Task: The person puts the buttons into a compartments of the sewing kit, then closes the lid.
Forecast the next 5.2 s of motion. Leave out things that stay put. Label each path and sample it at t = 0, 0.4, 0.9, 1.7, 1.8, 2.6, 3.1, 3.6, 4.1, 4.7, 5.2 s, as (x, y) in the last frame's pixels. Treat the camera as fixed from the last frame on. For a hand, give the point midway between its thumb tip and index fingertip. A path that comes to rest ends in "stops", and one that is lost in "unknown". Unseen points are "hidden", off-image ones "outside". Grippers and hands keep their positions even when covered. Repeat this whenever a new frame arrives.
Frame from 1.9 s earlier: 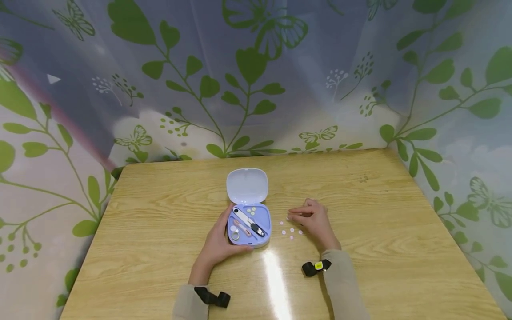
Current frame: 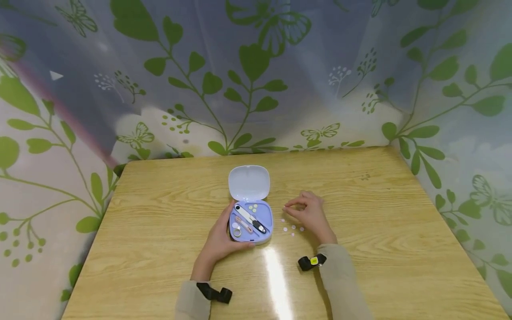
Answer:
small white button: (283, 210) (269, 205) (260, 208) stops
right hand: (283, 206) (269, 203) (260, 206) (260, 205) (259, 205) (277, 199) (287, 210) (290, 223) (290, 224) (290, 224) (291, 217)

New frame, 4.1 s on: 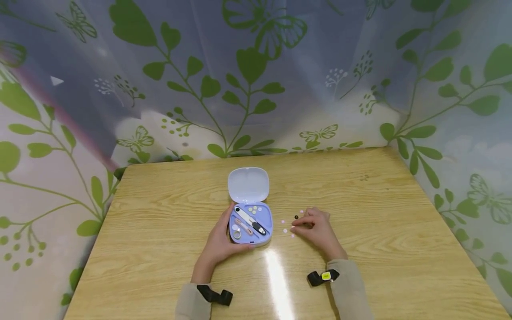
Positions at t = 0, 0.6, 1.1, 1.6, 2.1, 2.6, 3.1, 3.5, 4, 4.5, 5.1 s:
small white button: (293, 228) (292, 228) (291, 221) (282, 212) (262, 212) stops
right hand: (290, 225) (290, 225) (290, 218) (280, 209) (262, 211) (259, 212) (258, 211) (258, 211) (263, 205) (284, 198) (300, 203)

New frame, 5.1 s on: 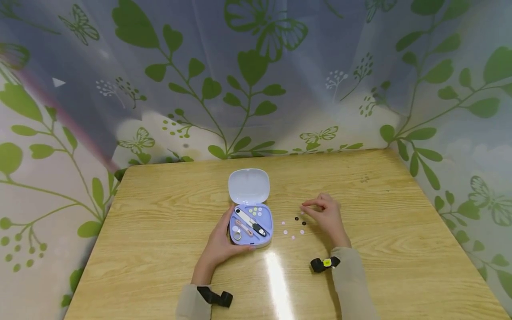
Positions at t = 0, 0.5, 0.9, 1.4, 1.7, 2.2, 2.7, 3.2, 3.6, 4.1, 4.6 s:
small white button: (302, 212) (302, 212) (301, 212) (302, 214) (302, 213) (299, 210) (287, 205) (270, 208) (262, 217) stops
right hand: (300, 205) (299, 210) (298, 211) (299, 212) (299, 211) (297, 208) (286, 203) (270, 207) (262, 214) stops

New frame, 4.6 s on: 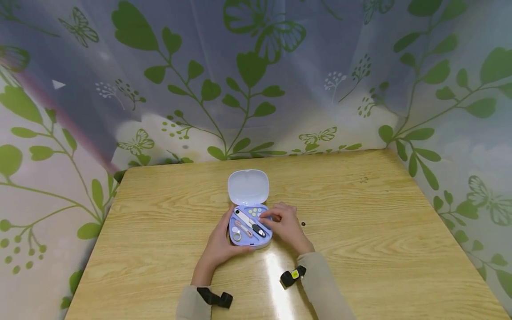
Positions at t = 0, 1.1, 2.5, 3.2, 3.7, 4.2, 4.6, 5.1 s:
small pale pink button: (282, 224) (282, 224) (283, 225) (282, 225) (280, 222) (272, 214) (265, 213) (264, 212)
right hand: (260, 216) (281, 209) (281, 221) (282, 222) (280, 217) (272, 211) (266, 212) (263, 211)

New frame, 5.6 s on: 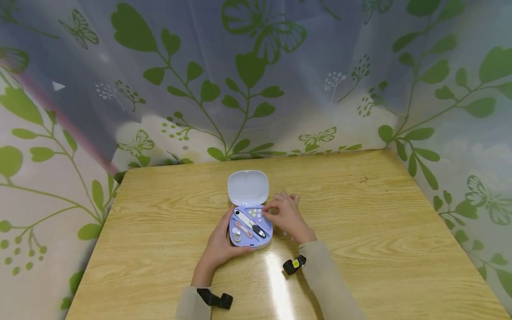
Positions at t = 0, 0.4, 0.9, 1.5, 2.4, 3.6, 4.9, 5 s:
small white button: (285, 233) (285, 233) (285, 233) (285, 233) (284, 233) (284, 232) (265, 219) (265, 219)
right hand: (262, 211) (265, 207) (275, 207) (282, 219) (283, 230) (283, 228) (265, 216) (265, 216)

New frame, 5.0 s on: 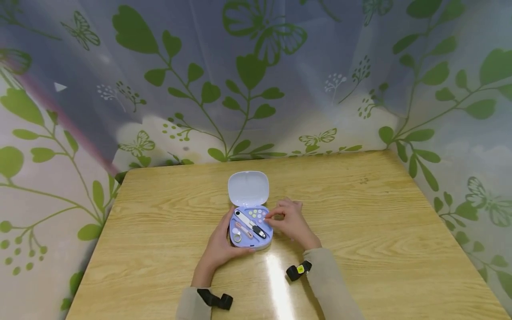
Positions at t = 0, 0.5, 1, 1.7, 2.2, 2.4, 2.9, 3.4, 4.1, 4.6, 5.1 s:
small black button: (296, 220) (296, 220) (296, 220) (296, 220) (296, 220) (296, 220) (296, 220) (296, 220) (294, 213) (283, 209) (270, 216)
right hand: (265, 217) (263, 217) (265, 214) (288, 208) (295, 216) (294, 218) (294, 219) (293, 219) (292, 211) (282, 208) (269, 215)

